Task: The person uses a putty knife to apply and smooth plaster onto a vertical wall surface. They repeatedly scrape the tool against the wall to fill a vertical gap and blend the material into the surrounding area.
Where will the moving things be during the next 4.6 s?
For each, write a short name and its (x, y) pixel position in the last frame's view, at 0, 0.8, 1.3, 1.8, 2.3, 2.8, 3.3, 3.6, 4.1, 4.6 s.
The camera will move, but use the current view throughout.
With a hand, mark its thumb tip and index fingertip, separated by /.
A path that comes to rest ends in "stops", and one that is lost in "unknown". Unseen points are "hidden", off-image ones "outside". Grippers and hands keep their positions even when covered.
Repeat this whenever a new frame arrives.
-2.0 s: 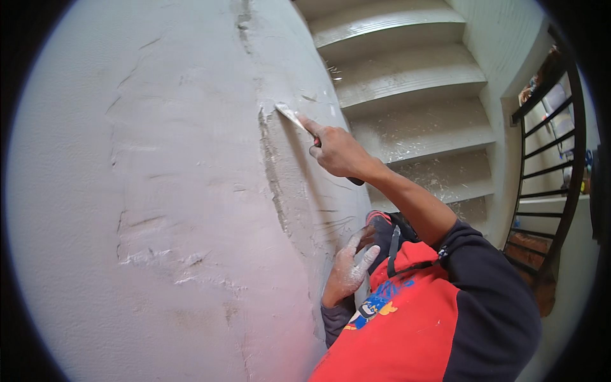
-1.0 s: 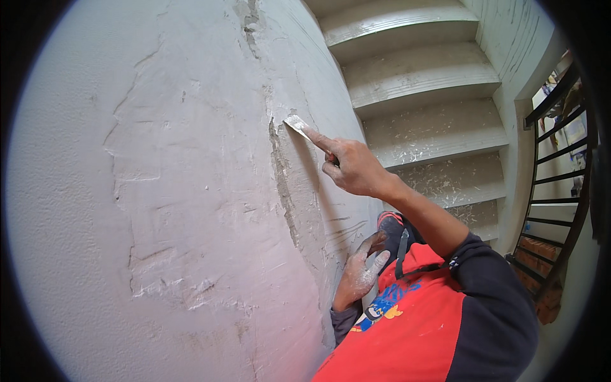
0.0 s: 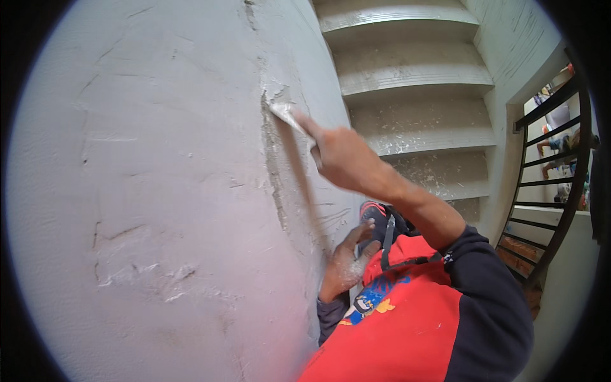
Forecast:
putty knife with black handle: (289, 118) (296, 99) (292, 98) (289, 82) (287, 114) (292, 120) (293, 121) (293, 111) (313, 142) (317, 135)
right hand: (326, 145)/(300, 108) (319, 124)/(301, 89) (314, 120)/(294, 83) (308, 108)/(294, 74) (312, 139)/(291, 100) (317, 145)/(293, 107) (323, 143)/(297, 108) (315, 135)/(293, 101) (335, 164)/(318, 133) (335, 154)/(319, 125)

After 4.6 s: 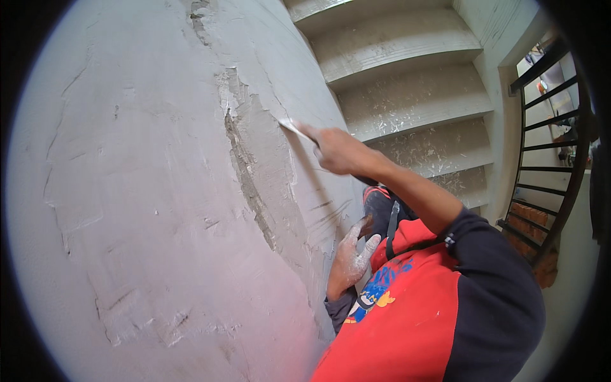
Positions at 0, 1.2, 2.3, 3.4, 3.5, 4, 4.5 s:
putty knife with black handle: (300, 133) (298, 138) (295, 128) (271, 115) (272, 116) (372, 172) (391, 173)
left hand: (376, 238)/(367, 219) (375, 237)/(364, 217) (377, 235)/(366, 217) (365, 234)/(359, 216) (365, 233)/(359, 215) (358, 228)/(352, 211) (358, 228)/(352, 211)
right hand: (322, 150)/(299, 122) (324, 158)/(299, 133) (318, 145)/(294, 117) (291, 136)/(275, 105) (292, 137)/(278, 110) (376, 192)/(375, 162) (395, 198)/(395, 168)

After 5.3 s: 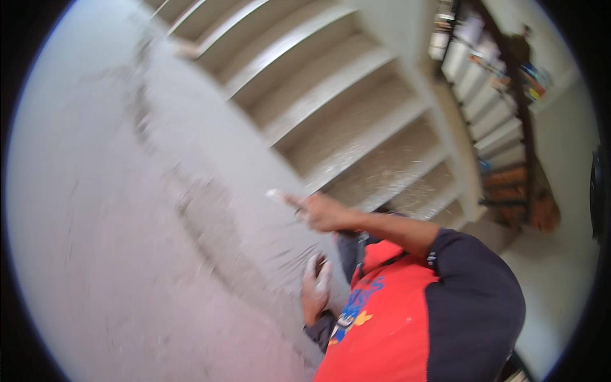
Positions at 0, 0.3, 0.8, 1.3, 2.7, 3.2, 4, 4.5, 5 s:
putty knife with black handle: (284, 201) (244, 202) (229, 187) (224, 183) (203, 164) (195, 177) (199, 150) (378, 192) (346, 203)
left hand: (330, 262)/(321, 251) (334, 265)/(324, 254) (342, 266)/(331, 255) (340, 263)/(328, 253) (340, 263)/(329, 253) (338, 265)/(327, 255) (332, 259)/(326, 250) (311, 264)/(308, 255) (314, 265)/(310, 254)
right hand: (302, 214)/(283, 189) (269, 213)/(241, 193) (252, 198)/(225, 181) (245, 193)/(219, 175) (238, 184)/(210, 163) (229, 188)/(198, 171) (219, 175)/(214, 172) (377, 208)/(374, 202) (351, 217)/(344, 202)

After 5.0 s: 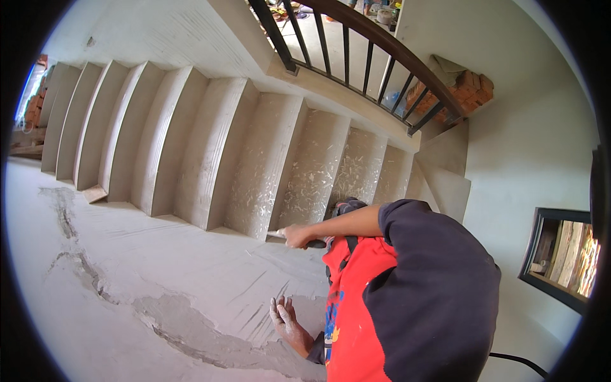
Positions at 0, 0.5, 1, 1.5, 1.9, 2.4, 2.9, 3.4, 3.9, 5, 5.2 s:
putty knife with black handle: (280, 235) (279, 250) (195, 296) (197, 304) (189, 299) (188, 295) (190, 295) (169, 281) (180, 291) (213, 301) (212, 307)
left hand: (278, 309)/(273, 301) (285, 298)/(277, 293) (294, 293)/(287, 290) (298, 295)/(294, 292) (303, 291)/(299, 289) (303, 286)/(298, 285) stops
right hand: (291, 244)/(279, 235) (290, 254)/(268, 245) (213, 297)/(189, 293) (214, 302)/(190, 298) (212, 301)/(187, 295) (211, 295)/(184, 291) (205, 292)/(180, 287) (186, 282)/(163, 276) (200, 285)/(179, 282) (230, 297)/(204, 298) (232, 298)/(206, 298)

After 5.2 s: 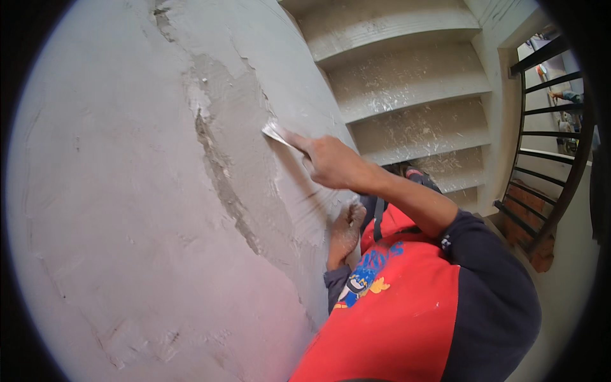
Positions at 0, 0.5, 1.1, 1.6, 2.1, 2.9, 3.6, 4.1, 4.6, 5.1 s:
putty knife with black handle: (282, 139) (287, 127) (286, 95) (287, 115) (282, 103) (266, 65) (263, 56) (263, 59) (252, 38) (242, 18)
right hand: (312, 154)/(285, 125) (311, 146)/(285, 117) (302, 116)/(282, 89) (308, 134)/(287, 102) (298, 114)/(278, 83) (285, 79)/(282, 61) (277, 72)/(262, 47) (278, 67)/(261, 43) (268, 49)/(256, 32) (263, 29)/(249, 15)

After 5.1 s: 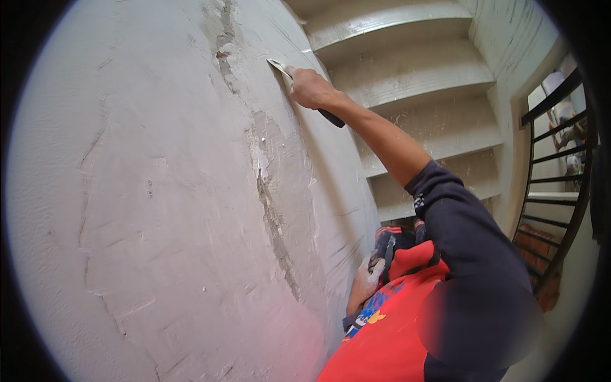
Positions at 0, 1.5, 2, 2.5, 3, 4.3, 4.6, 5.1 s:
putty knife with black handle: (284, 74) (302, 150) (298, 145) (296, 132) (293, 141) (289, 150) (297, 134) (301, 129)
right hand: (303, 89)/(290, 70) (326, 164)/(302, 136) (324, 163)/(299, 133) (320, 151)/(301, 121) (313, 160)/(290, 129) (305, 170)/(289, 145) (318, 158)/(294, 123) (323, 149)/(297, 119)

